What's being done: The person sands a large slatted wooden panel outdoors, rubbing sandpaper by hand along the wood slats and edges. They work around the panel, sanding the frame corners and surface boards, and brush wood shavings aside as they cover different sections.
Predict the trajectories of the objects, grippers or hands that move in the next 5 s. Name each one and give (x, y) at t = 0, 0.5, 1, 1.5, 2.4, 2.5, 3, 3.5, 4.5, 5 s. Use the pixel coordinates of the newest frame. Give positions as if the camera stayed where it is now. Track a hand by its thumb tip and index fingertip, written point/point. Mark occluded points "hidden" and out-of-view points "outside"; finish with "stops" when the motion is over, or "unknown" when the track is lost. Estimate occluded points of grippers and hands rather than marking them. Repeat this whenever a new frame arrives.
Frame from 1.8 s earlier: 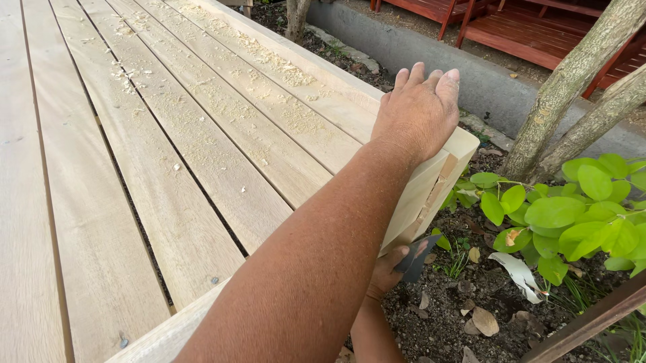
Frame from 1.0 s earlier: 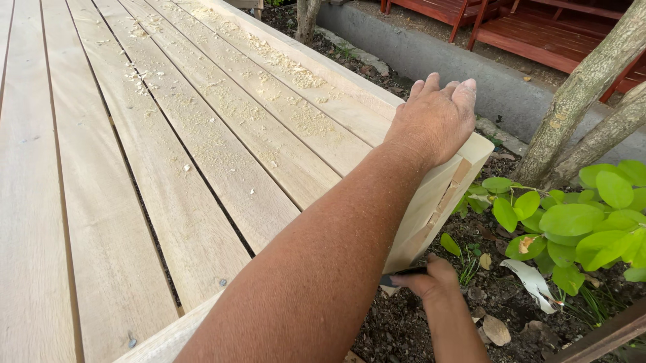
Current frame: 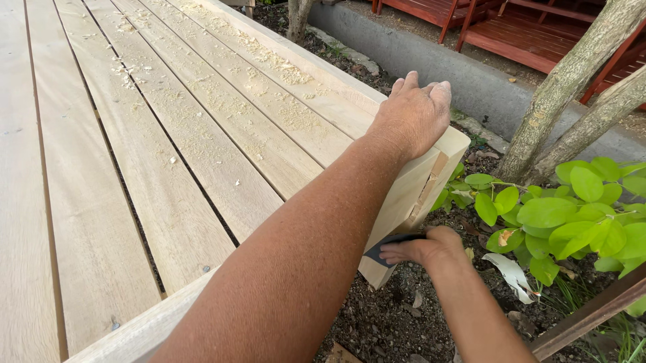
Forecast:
dark gray sandpaper sheet: (390, 247) (382, 271) (389, 252) (386, 262) (393, 257) (394, 253) (396, 239) (406, 250) (392, 272) (451, 258)
left hand: (441, 86)/(431, 83) (442, 90)/(436, 87) (445, 99)/(437, 97) (460, 128)/(450, 120) (474, 124)/(450, 116) (475, 123)/(452, 115) (467, 122)/(447, 108) (462, 116)/(442, 112) (458, 115)/(448, 114) (441, 135)/(441, 137)
right hand: (424, 230)/(402, 259) (366, 304)/(341, 267) (361, 266)/(353, 247) (337, 269)/(335, 263) (339, 261)/(339, 252) (334, 267)/(333, 261) (350, 250)/(355, 234) (393, 274)/(372, 247) (389, 303)/(376, 282) (439, 294)/(423, 254)

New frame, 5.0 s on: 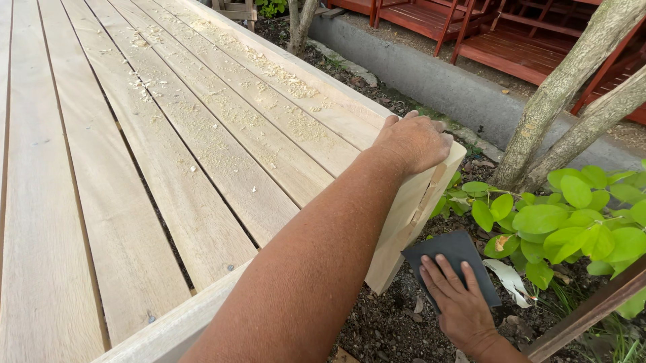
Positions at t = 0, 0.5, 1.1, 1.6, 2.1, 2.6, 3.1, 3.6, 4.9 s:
dark gray sandpaper sheet: (450, 266) (450, 128) (416, 123) (362, 101) (369, 128) (345, 248) (314, 248) (319, 316) outside
left hand: (437, 148)/(437, 150) (389, 65)/(371, 47) (375, 100)/(358, 87) (361, 123)/(340, 117) (343, 150)/(322, 135) (262, 234)/(256, 215) (329, 268)/(329, 251) (354, 348)/(347, 288) outside
right hand: (440, 302)/(423, 262) (424, 154)/(417, 125) (384, 165)/(374, 141) (342, 145)/(337, 109) (360, 171)/(347, 140) (366, 291)/(336, 258) (381, 260)/(372, 217) (406, 229)/(432, 198) (414, 230)/(430, 204)

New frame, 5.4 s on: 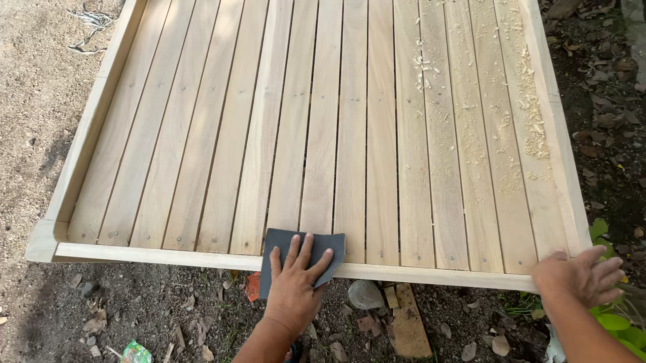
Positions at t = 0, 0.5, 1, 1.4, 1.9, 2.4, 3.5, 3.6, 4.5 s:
dark gray sandpaper sheet: (301, 260) (267, 255) (130, 213) (95, 248) (94, 249) (101, 241) (167, 244) (206, 247) (246, 237)
left hand: (325, 284)/(334, 248) (285, 282)/(299, 251) (152, 235)/(159, 200) (131, 263)/(130, 229) (128, 259)/(133, 233) (132, 257)/(139, 231) (156, 269)/(173, 243) (182, 266)/(206, 245) (220, 229)/(223, 231)
right hand: (560, 255)/(612, 249) (451, 239)/(489, 226) (412, 234)/(445, 218) (420, 232)/(452, 217) (287, 234)/(301, 200) (273, 227)/(290, 200) (266, 222)/(279, 198) (263, 222)/(271, 200) (238, 219)/(243, 192)

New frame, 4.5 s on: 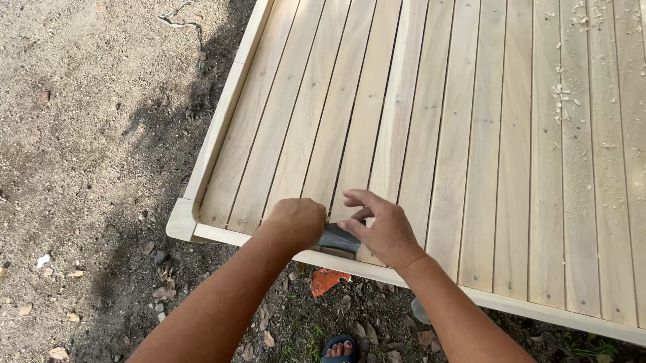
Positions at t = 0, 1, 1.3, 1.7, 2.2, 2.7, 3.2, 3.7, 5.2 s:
dark gray sandpaper sheet: (336, 239) (267, 240) (211, 227) (343, 263) (500, 298) (498, 305) (544, 315) (557, 314) (549, 304)
left hand: (313, 227)/(313, 229) (283, 250)/(295, 248) (243, 243)/(245, 234) (360, 280)/(369, 262) (521, 323)/(518, 300) (508, 335)/(515, 296) (552, 344)/(565, 313) (583, 336)/(574, 297) (574, 319)/(561, 285)
right hand: (343, 223)/(346, 196) (396, 245)/(398, 220) (394, 240)/(397, 217) (412, 229)/(409, 212) (633, 278)/(638, 257) (590, 287)/(621, 261) (602, 289)/(600, 280) (622, 298)/(590, 285) (617, 270)/(609, 265)

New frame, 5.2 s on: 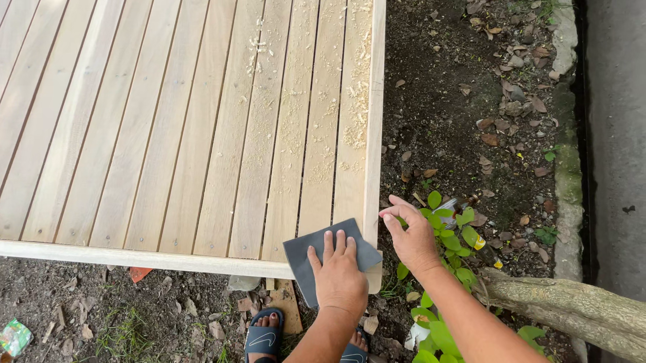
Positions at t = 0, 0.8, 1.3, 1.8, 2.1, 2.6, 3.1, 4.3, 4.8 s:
dark gray sandpaper sheet: (331, 258) (325, 270) (326, 270) (299, 238) (258, 235) (248, 196) (232, 144) (209, 172) (190, 182)
left hand: (350, 268)/(346, 238) (337, 292)/(346, 267) (338, 294)/(350, 267) (308, 254)/(325, 227) (279, 260)/(281, 217) (273, 220)/(271, 175) (262, 155)/(256, 130) (246, 160)/(213, 145) (226, 167)/(199, 156)
right hand: (388, 217)/(385, 213) (383, 233)/(371, 227) (386, 234)/(369, 228) (382, 231)/(367, 228) (369, 195)/(390, 172) (346, 153)/(351, 126) (334, 133)/(355, 101) (340, 146)/(358, 115) (348, 144)/(365, 111)

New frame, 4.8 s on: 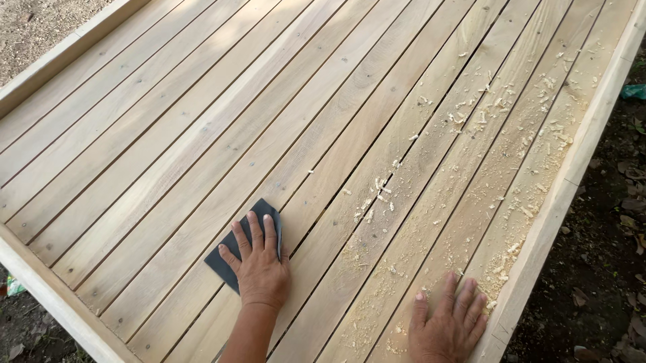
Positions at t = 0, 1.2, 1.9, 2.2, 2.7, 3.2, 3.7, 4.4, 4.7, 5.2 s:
dark gray sandpaper sheet: (245, 245) (257, 272) (220, 333) (192, 325) (184, 338) (203, 350) (214, 345) (253, 314) (232, 354) (318, 273)
left hand: (285, 248)/(268, 221) (281, 286)/(270, 243) (255, 302)/(213, 295) (219, 289)/(172, 299) (204, 296)/(159, 323) (221, 295)/(174, 329) (251, 300)/(217, 291) (275, 280)/(237, 281) (264, 318)/(230, 309) (344, 263)/(316, 241)
right hand: (419, 292)/(458, 271) (389, 233)/(424, 212) (386, 236)/(419, 216) (387, 235)/(419, 213) (385, 235)/(419, 212) (382, 235)/(417, 209) (379, 233)/(414, 208) (361, 242)/(387, 206) (352, 247)/(336, 215) (384, 190)/(390, 156)

